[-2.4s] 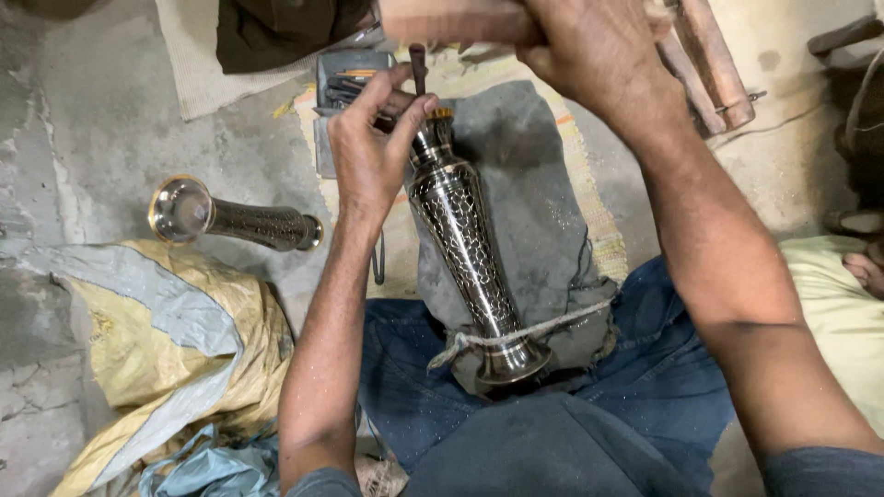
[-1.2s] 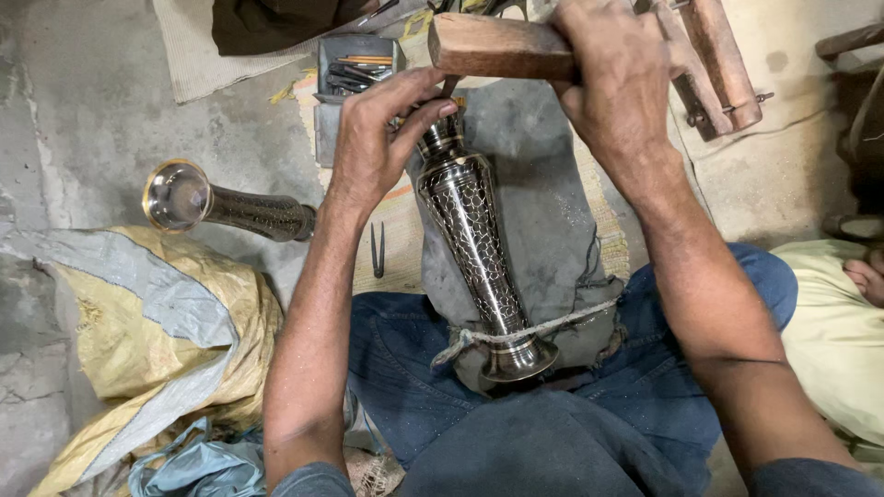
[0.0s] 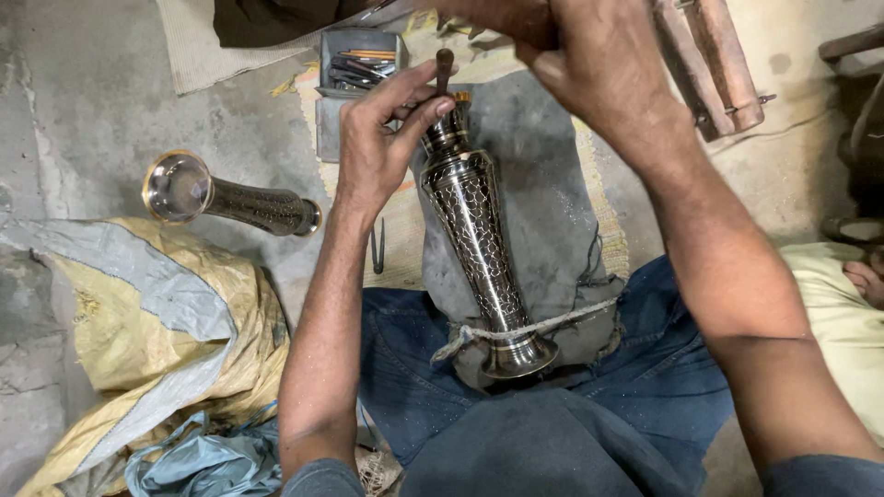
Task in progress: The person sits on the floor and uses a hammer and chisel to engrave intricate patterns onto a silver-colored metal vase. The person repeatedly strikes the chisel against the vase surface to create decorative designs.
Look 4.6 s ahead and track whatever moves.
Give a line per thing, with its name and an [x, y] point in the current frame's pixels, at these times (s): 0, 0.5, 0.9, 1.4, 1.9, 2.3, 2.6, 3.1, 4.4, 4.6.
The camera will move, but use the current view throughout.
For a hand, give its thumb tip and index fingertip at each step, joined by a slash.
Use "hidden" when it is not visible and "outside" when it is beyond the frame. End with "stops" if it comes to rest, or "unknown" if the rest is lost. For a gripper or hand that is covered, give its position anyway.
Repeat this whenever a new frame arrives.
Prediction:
wooden mallet stick: hidden [479, 64] [529, 48] [560, 41] [539, 2] [555, 16] [545, 49] [544, 25] hidden [530, 15]
dark metal chisel: [442, 83] [384, 78] [453, 64] [458, 70] [432, 64] [452, 70] [458, 74] [442, 73] [416, 72] [439, 79]
left hand: [449, 102]/[439, 59] [406, 82]/[386, 53] [455, 91]/[449, 47] [461, 89]/[459, 46] [441, 83]/[427, 57] [457, 90]/[447, 53] [457, 97]/[452, 59] [446, 96]/[439, 51] [435, 82]/[413, 47] [447, 97]/[436, 53]

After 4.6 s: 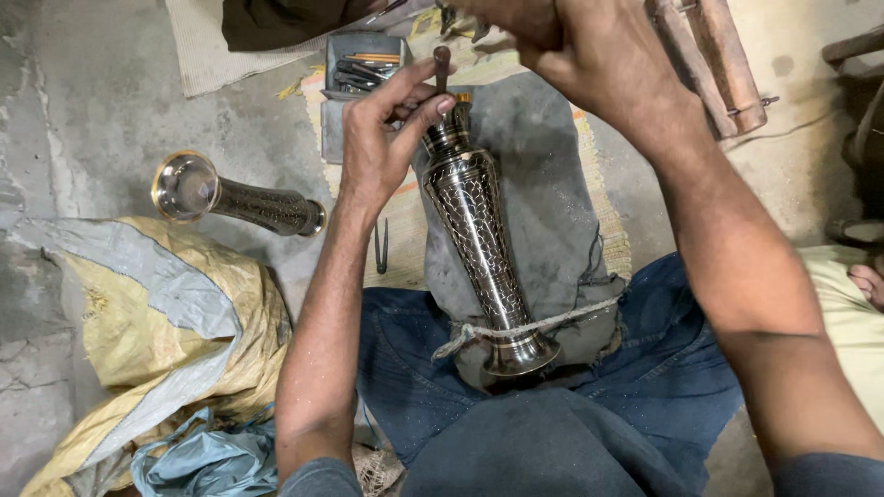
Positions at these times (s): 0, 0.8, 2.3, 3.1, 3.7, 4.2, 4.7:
wooden mallet stick: [532, 18] [482, 83] [541, 47] [569, 49] [552, 25] [548, 47] [555, 45]
dark metal chisel: [442, 81] [420, 69] [447, 64] [455, 69] [441, 64] [446, 73] [441, 71]
left hand: [450, 99]/[439, 55] [430, 84]/[411, 49] [453, 83]/[442, 46] [458, 91]/[453, 47] [449, 82]/[438, 51] [453, 90]/[444, 57] [448, 93]/[440, 52]
right hand: [540, 33]/[545, 8] [462, 112]/[466, 110] [545, 67]/[558, 27] [556, 76]/[577, 47] [552, 52]/[559, 25] [553, 68]/[557, 26] [542, 74]/[558, 41]

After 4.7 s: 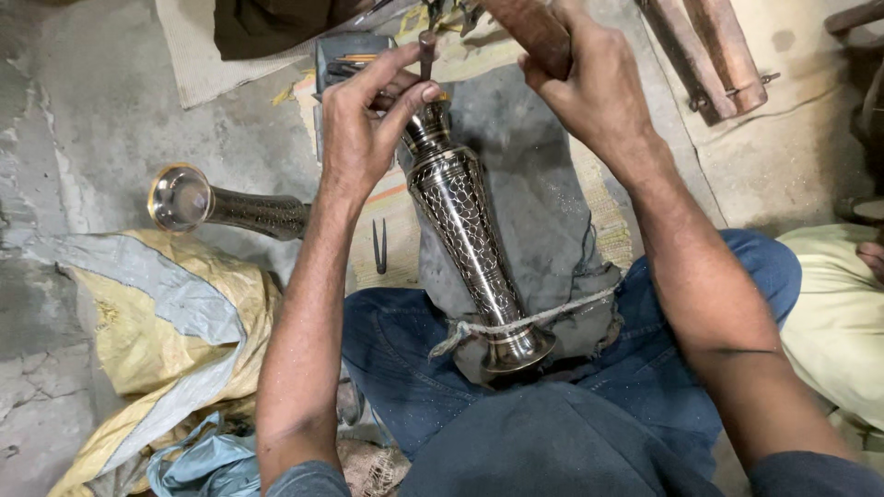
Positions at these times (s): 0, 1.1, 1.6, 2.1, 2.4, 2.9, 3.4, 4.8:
wooden mallet stick: [541, 34] hidden [514, 20] [525, 10] [525, 19] outside [469, 0] [529, 45]
dark metal chisel: [425, 69] [404, 69] [417, 82] [410, 81] [416, 84] [396, 77] [397, 82] [454, 54]
left hand: [434, 90]/[424, 49] [421, 82]/[398, 44] [429, 87]/[408, 50] [425, 89]/[412, 44] [428, 88]/[415, 47] [414, 79]/[390, 42] [415, 80]/[395, 45] [460, 82]/[454, 36]

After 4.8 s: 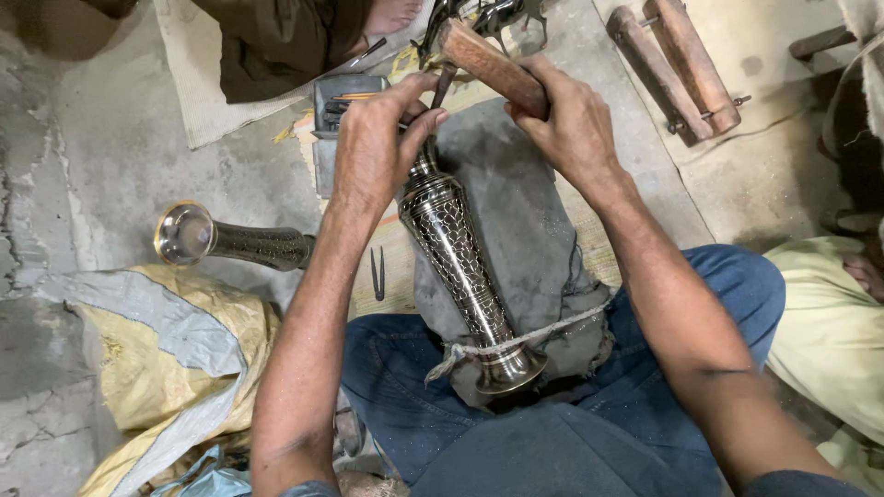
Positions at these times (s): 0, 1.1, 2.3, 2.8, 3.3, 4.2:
wooden mallet stick: [511, 80] [527, 71] [527, 52] [514, 43] [487, 44] [562, 96]
dark metal chisel: [441, 91] [446, 93] [422, 91] [422, 94] [405, 99] [328, 164]
left hand: [447, 116]/[440, 75] [446, 120]/[444, 84] [429, 116]/[417, 84] [429, 116]/[418, 84] [415, 115]/[402, 96] [358, 165]/[335, 142]
right hand: [506, 107]/[517, 65] [524, 101]/[537, 65] [516, 94]/[528, 53] [516, 83]/[515, 43] [502, 62]/[505, 30] [552, 127]/[575, 91]

